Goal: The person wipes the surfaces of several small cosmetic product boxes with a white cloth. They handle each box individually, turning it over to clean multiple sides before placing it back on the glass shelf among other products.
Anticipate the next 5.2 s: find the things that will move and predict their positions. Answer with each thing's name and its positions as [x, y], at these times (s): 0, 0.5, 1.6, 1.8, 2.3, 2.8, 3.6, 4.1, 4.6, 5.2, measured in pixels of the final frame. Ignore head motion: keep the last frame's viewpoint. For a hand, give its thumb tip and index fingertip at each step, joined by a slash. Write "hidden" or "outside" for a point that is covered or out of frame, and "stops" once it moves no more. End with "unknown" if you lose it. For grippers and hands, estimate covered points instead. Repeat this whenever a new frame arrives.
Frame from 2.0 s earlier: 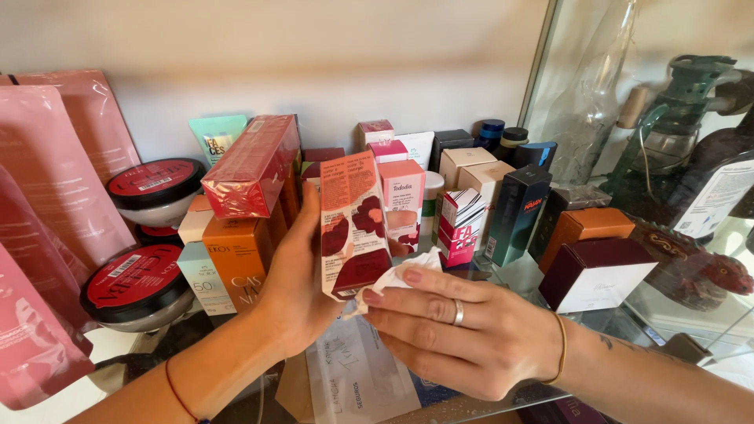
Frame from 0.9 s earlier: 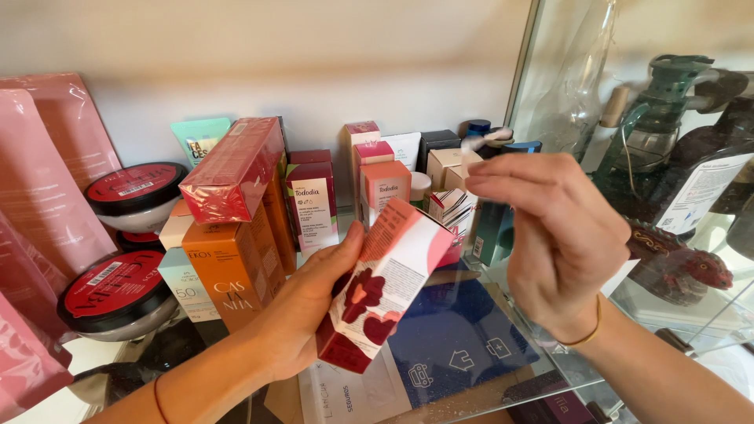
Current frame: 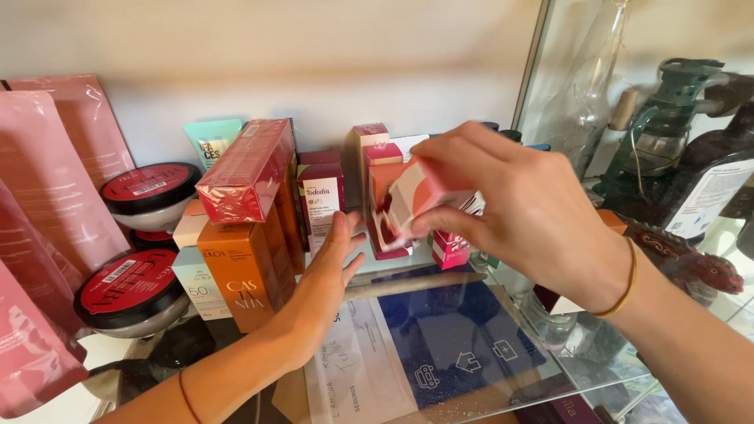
pink floral Tododia box: [412, 206] [398, 230] [405, 233] [416, 223] stops
purple and green Tododia box: [323, 208] [323, 208] [323, 208] [323, 208] [335, 218] [386, 268] [401, 321] [400, 315] [399, 300] [393, 290]
pink and purple hand cream tube: hidden hidden hidden hidden hidden hidden hidden hidden [444, 309] [418, 289]
left hand: [334, 220]/[355, 214] [340, 222]/[364, 219] [360, 235]/[370, 198] [323, 269]/[353, 180] [318, 271]/[367, 202] [396, 269]/[400, 206] [437, 394]/[410, 315] [435, 389]/[419, 293] [420, 340]/[422, 271] [411, 317]/[429, 267]
right hand: [408, 230]/[419, 158] [388, 231]/[381, 182] [396, 245]/[379, 172] [404, 217]/[389, 159] [409, 209]/[396, 183] [398, 275]/[383, 248] [445, 348]/[433, 321] [469, 326]/[472, 341] [431, 354]/[443, 301] [441, 339]/[444, 328]

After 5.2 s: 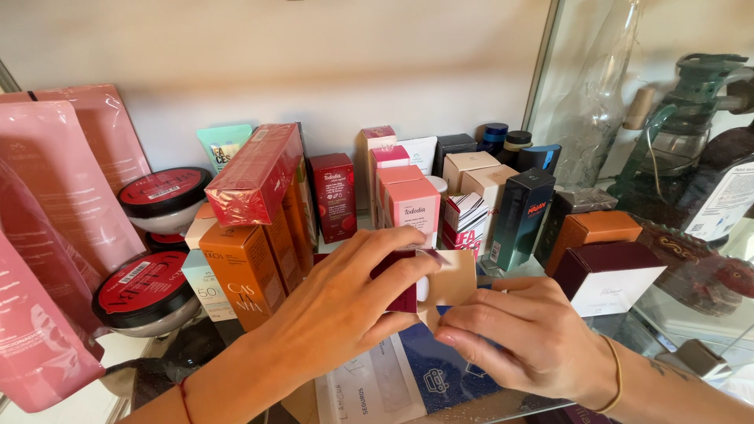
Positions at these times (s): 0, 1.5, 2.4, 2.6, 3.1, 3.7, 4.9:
white cloth: hidden [544, 264] [474, 238] [442, 250] [445, 257] [401, 279] [391, 282]
purple and green Tododia box: [395, 286] [394, 301] [381, 326] stops
pink and purple hand cream tube: [422, 286] [484, 273] [396, 258] [391, 253] [382, 248] [388, 248] [398, 242]
left hand: [415, 315]/[432, 265] [413, 334]/[419, 238] [397, 240]/[423, 236] [391, 236]/[421, 227] [397, 240]/[412, 216] [395, 245]/[414, 216] [368, 220]/[434, 231]
right hand: [443, 336]/[446, 325] [574, 240]/[543, 214] [528, 194]/[496, 148] [474, 251]/[444, 197] [456, 267]/[411, 239] [423, 313]/[407, 289] [419, 332]/[387, 309]

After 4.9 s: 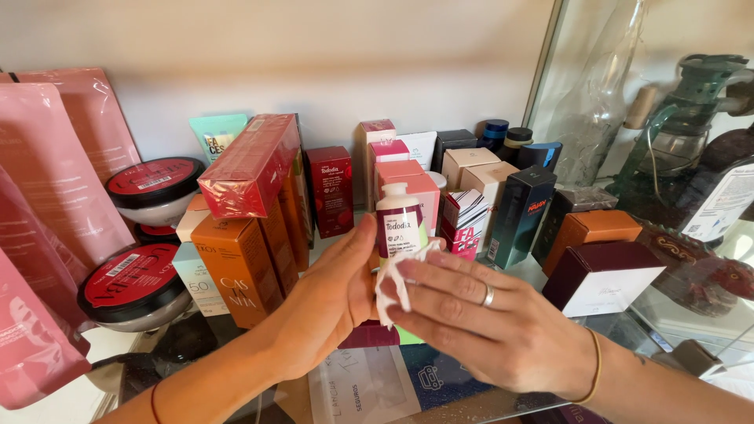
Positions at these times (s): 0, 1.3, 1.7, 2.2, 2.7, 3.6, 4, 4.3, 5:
white cloth: [395, 283] [468, 246] [487, 237] [491, 240] [478, 253] [472, 256] [440, 264] [398, 284] [399, 259]
pink and purple hand cream tube: [402, 241] [409, 245] [415, 244] [422, 263] [425, 300] [416, 285] [402, 263] [387, 236] [408, 254]
left hand: [371, 218]/[437, 230] [414, 280]/[408, 214] [410, 284]/[410, 218] [429, 293]/[432, 233] [427, 275]/[452, 246] [415, 267]/[447, 230] [394, 244]/[419, 212] [367, 220]/[385, 196] [364, 215]/[430, 200]
right hand: [423, 334]/[390, 310] [480, 259]/[463, 229] [488, 247]/[490, 226] [498, 254]/[490, 233] [485, 255]/[464, 238] [492, 267]/[471, 247] [470, 287]/[432, 258] [419, 329]/[390, 302] [427, 294]/[392, 267]

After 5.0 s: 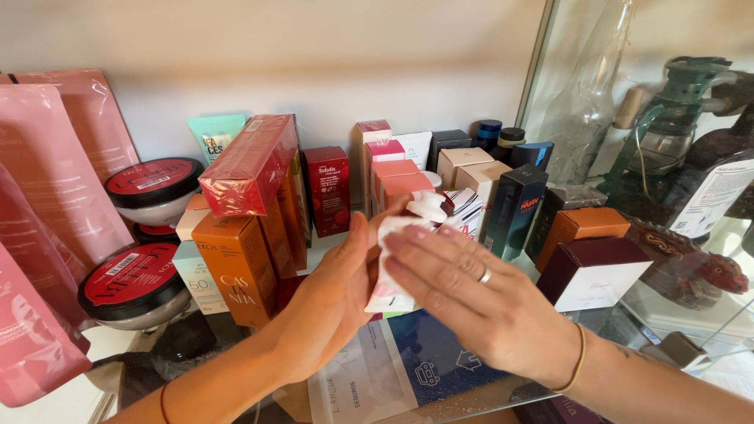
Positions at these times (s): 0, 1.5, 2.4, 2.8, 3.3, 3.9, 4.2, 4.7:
white cloth: [395, 259] [367, 292] [500, 250] [481, 283] [563, 284] [557, 285] [552, 276] [532, 284]
purple and green Tododia box: [295, 292] [295, 292] [295, 292] [295, 292] [384, 289] [396, 291] [387, 272] [400, 290]
pink and purple hand cream tube: [403, 253] [385, 244] [395, 247] [402, 269] [481, 247] [473, 248] [465, 248] [449, 273]
left hand: [360, 215]/[425, 200] [367, 216]/[426, 252] [413, 271]/[404, 190] [432, 311]/[416, 220] [424, 322]/[381, 271] [410, 311]/[416, 272] [414, 296]/[406, 228] [423, 323]/[427, 245]
right hand: [422, 293]/[388, 266] [394, 349]/[354, 325] [553, 241]/[492, 231] [438, 298]/[429, 243] [523, 285]/[537, 241] [512, 283]/[520, 239] [518, 272]/[520, 231] [494, 292]/[511, 249]

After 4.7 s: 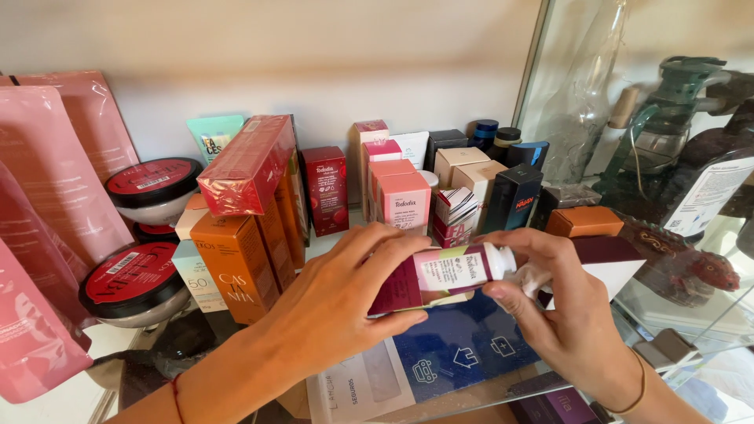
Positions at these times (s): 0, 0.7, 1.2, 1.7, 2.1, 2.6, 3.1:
white cloth: [530, 280] [500, 323] [510, 316] [497, 339] [501, 338] [488, 314] [361, 233]
purple and green Tododia box: [398, 286] [403, 299] [409, 321] [411, 321] [409, 308] [380, 265] [347, 276]
left hand: [421, 320]/[426, 242] [428, 331]/[431, 257] [435, 350]/[439, 299] [434, 353]/[443, 277] [440, 340]/[439, 273] [410, 271]/[396, 221] [332, 203]/[352, 214]
right hand: [492, 289]/[509, 245] [464, 332]/[439, 298] [457, 330]/[486, 306] [453, 360]/[447, 312] [458, 351]/[444, 303] [493, 350]/[452, 289] [375, 265]/[357, 246]

